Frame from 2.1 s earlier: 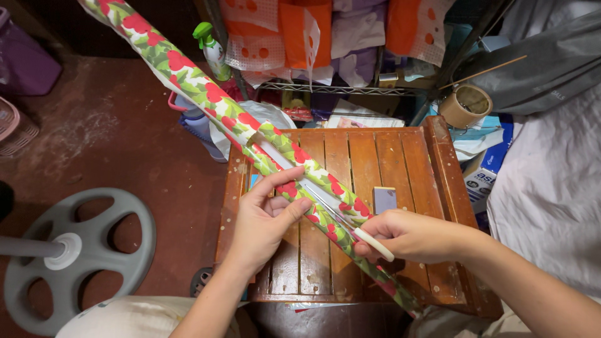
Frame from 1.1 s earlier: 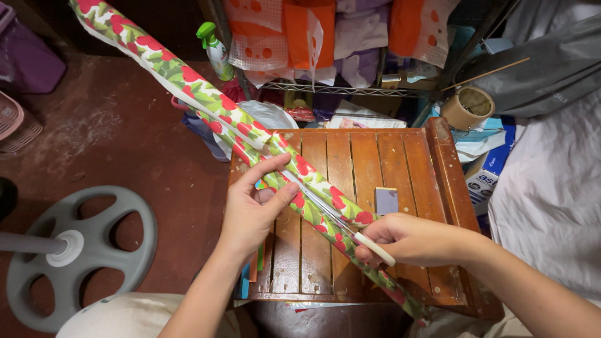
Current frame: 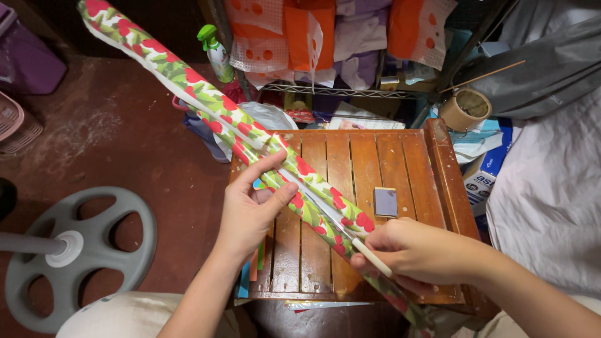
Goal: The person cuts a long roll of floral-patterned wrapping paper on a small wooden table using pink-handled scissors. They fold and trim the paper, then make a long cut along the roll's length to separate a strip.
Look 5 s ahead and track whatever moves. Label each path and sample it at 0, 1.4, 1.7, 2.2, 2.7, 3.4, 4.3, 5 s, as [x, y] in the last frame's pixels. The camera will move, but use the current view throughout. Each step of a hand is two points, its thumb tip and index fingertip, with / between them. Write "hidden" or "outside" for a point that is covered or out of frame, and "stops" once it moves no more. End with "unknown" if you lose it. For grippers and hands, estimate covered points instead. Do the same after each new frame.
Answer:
floral wrapping paper roll: [258, 148] [258, 143] [257, 144] [260, 146] [255, 143] [263, 145] [263, 145] [276, 163]
left hand: [293, 189]/[284, 156] [295, 195]/[294, 164] [294, 194]/[293, 165] [297, 196]/[294, 164] [300, 197]/[297, 163] [303, 200]/[299, 164] [306, 202]/[299, 161] [288, 187]/[281, 152]
right hand: [356, 261]/[384, 279] [366, 255]/[382, 268] [366, 256]/[379, 268] [363, 252]/[373, 265] [360, 255]/[373, 268] [353, 246]/[363, 265] [349, 243]/[360, 259] [348, 246]/[360, 259]

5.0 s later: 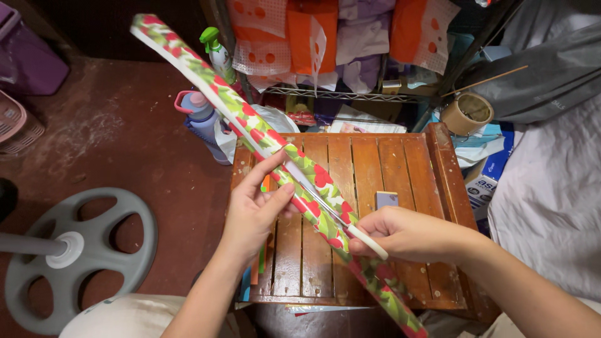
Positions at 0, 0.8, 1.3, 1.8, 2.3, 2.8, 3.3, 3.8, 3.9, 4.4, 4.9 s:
floral wrapping paper roll: [279, 164] [277, 161] [271, 157] [270, 153] [268, 149] [269, 149] [266, 150] [277, 163] [278, 165] [268, 160] [263, 155]
left hand: [291, 189]/[284, 154] [302, 197]/[285, 156] [302, 196]/[265, 168] [305, 202]/[279, 150] [304, 203]/[280, 150] [307, 207]/[282, 154] [306, 204]/[282, 155] [292, 192]/[279, 164] [285, 189]/[280, 168] [290, 195]/[281, 159] [299, 201]/[290, 164]
right hand: [351, 248]/[362, 262] [362, 247]/[368, 258] [363, 244]/[369, 254] [364, 245]/[380, 256] [365, 246]/[378, 255] [363, 245]/[379, 257] [360, 248]/[367, 259] [357, 251]/[369, 261] [361, 249]/[378, 258] [365, 251]/[383, 259] [367, 250]/[382, 258]

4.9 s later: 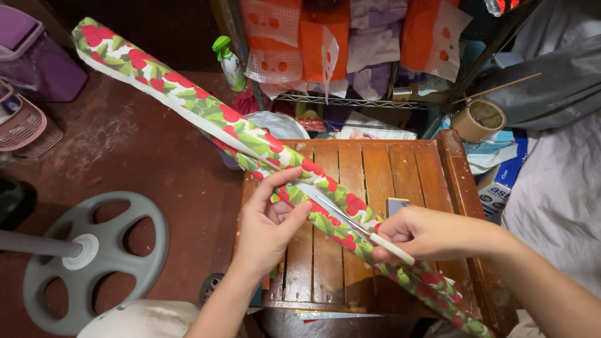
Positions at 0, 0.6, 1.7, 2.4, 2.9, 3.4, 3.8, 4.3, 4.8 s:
left hand: [308, 208]/[299, 171] [309, 208]/[298, 169] [317, 214]/[306, 175] [296, 200]/[287, 175] [296, 207]/[289, 170] [300, 210]/[292, 168] [300, 209]/[292, 168] [300, 211]/[291, 171] [298, 213]/[289, 174]
right hand: [376, 258]/[392, 267] [380, 258]/[399, 264] [373, 251]/[389, 262] [368, 255]/[382, 264] [371, 254]/[387, 263] [372, 252]/[384, 261] [370, 254]/[387, 261] [367, 255]/[385, 261] [360, 251]/[379, 260]

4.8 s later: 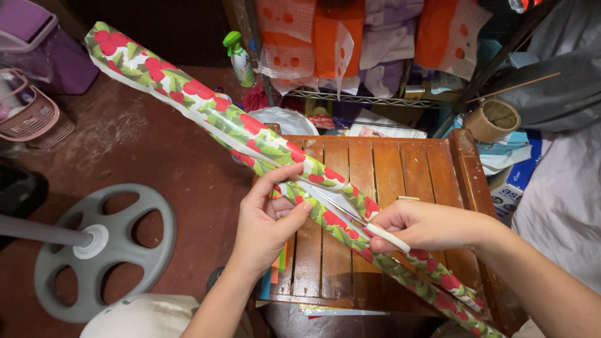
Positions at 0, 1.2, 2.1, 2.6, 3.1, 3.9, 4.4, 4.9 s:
floral wrapping paper roll: [280, 161] [280, 165] [275, 175] [265, 175] [261, 175] [266, 185] [268, 186] [271, 189]
scissors with white and pink handles: [360, 222] [347, 225] [347, 226] [342, 230] [335, 237] [330, 243] stops
left hand: [309, 207]/[301, 167] [283, 178]/[279, 160] [264, 181]/[263, 161] [258, 164]/[228, 165] [265, 169]/[242, 146] [272, 178]/[246, 152] [272, 178]/[246, 151] [278, 183]/[253, 156]
right hand: [370, 247]/[389, 257] [359, 249]/[367, 257] [358, 251]/[379, 256] [354, 250]/[362, 261] [349, 262]/[362, 271] [340, 267]/[356, 278] [337, 271]/[359, 282] [334, 270]/[359, 281]

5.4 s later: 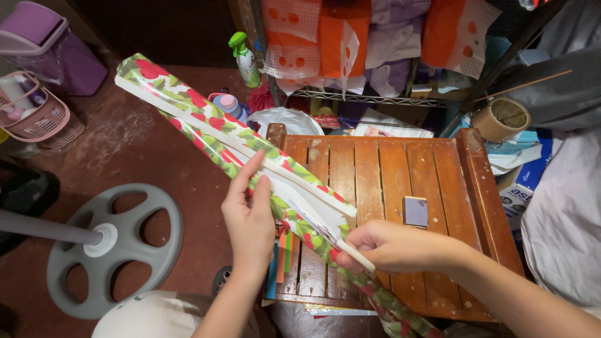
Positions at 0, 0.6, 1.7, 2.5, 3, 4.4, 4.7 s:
floral wrapping paper roll: [279, 188] [280, 185] [280, 184] [283, 180] [284, 179] [288, 173] [289, 172]
scissors with white and pink handles: [332, 239] [334, 237] [326, 230] [325, 231] [324, 230] [322, 224] [319, 219]
left hand: [266, 177]/[263, 155] [262, 187]/[266, 155] [265, 189]/[269, 155] [274, 185]/[279, 154] [271, 175]/[265, 146] [275, 170]/[270, 141] [277, 171]/[271, 140]
right hand: [339, 261]/[361, 273] [340, 260]/[361, 271] [333, 255]/[349, 266] [334, 254]/[342, 267] [331, 253]/[338, 268] [329, 247]/[337, 260] [324, 243]/[334, 260]

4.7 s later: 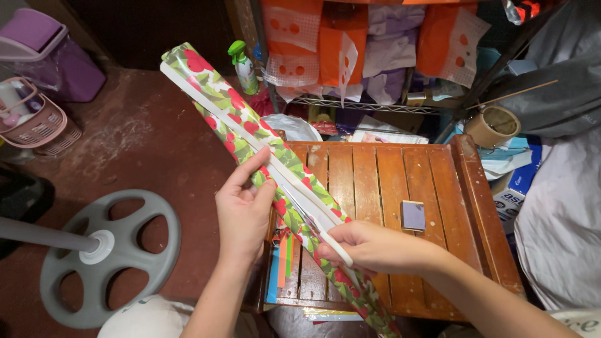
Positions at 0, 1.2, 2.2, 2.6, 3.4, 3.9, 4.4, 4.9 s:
floral wrapping paper roll: [286, 181] [288, 177] [284, 176] [282, 175] [284, 174] [285, 172] stops
scissors with white and pink handles: [316, 228] [310, 220] [302, 221] [300, 218] [302, 207] [301, 202] stops
left hand: [275, 180]/[268, 150] [279, 180]/[274, 149] [269, 174]/[270, 135] [268, 175]/[270, 135] [273, 175]/[272, 133] [277, 175]/[275, 131] [273, 173]/[275, 125] [275, 155]/[277, 118]
right hand: [322, 252]/[332, 269] [310, 241]/[326, 256] [312, 248]/[315, 253] [309, 248]/[314, 249] [308, 231]/[320, 242] [304, 215]/[319, 238] [302, 223]/[314, 238] [305, 224]/[316, 237]

